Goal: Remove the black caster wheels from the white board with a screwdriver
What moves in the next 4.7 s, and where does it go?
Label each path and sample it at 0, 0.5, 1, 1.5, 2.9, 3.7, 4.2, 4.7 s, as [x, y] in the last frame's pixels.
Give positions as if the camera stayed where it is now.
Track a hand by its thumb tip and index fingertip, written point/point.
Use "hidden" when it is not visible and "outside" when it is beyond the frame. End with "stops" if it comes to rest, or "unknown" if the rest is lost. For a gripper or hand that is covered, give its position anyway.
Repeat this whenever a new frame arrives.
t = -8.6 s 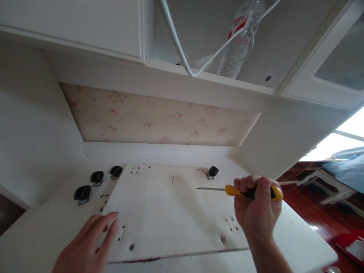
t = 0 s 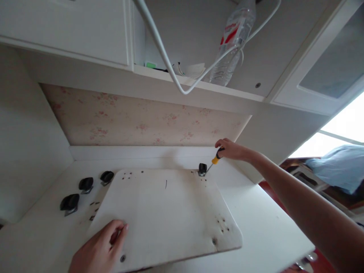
yellow and black screwdriver: [216, 159] [217, 160] [216, 160] [217, 160] [214, 159] [224, 165] [223, 168] [231, 175]
left hand: [125, 230]/[122, 233] [125, 228]/[122, 230] [125, 228]/[121, 231] [126, 229]/[121, 233] [126, 229]/[122, 232] [139, 226]/[132, 233] [144, 223]/[137, 232] [144, 224]/[137, 231]
right hand: [218, 152]/[216, 148] [215, 149]/[217, 151] [215, 155]/[213, 149] [214, 150]/[217, 148] [212, 152]/[213, 148] [231, 159]/[230, 159] [231, 159]/[229, 161] [227, 157]/[231, 160]

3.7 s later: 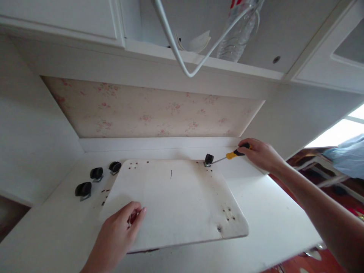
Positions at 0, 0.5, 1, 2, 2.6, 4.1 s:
yellow and black screwdriver: [231, 155] [230, 159] [239, 165] [232, 154] [225, 153] [217, 184]
small dark screw: hidden hidden hidden hidden [213, 162] [173, 192]
left hand: [145, 213]/[139, 218] [149, 211]/[143, 218] [149, 211]/[144, 218] [172, 208]/[167, 214] [181, 221]/[177, 231] [171, 202]/[171, 197]
right hand: [240, 148]/[238, 149] [240, 148]/[237, 151] [235, 146]/[239, 150] [232, 140]/[237, 144] [227, 139]/[232, 144] [240, 171]/[236, 171]

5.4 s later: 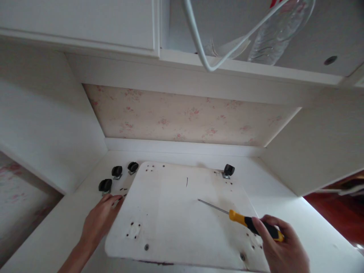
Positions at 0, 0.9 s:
yellow and black screwdriver: [241, 219] [267, 208]
left hand: [121, 199]/[123, 199] [192, 193]/[193, 195]
right hand: [254, 217]/[264, 221] [272, 212]/[268, 216]

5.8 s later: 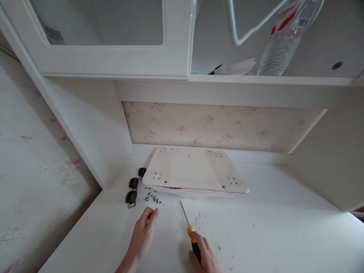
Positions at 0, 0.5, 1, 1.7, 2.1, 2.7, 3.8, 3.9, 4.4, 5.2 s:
yellow and black screwdriver: [192, 234] [161, 216] stops
left hand: [157, 210]/[152, 223] [160, 214]/[155, 227] [196, 213]/[188, 225] [204, 215]/[197, 222] stops
right hand: [188, 251]/[182, 237] [155, 239]/[156, 219] [195, 203]/[201, 217] [203, 204]/[208, 218] [203, 205]/[207, 219] stops

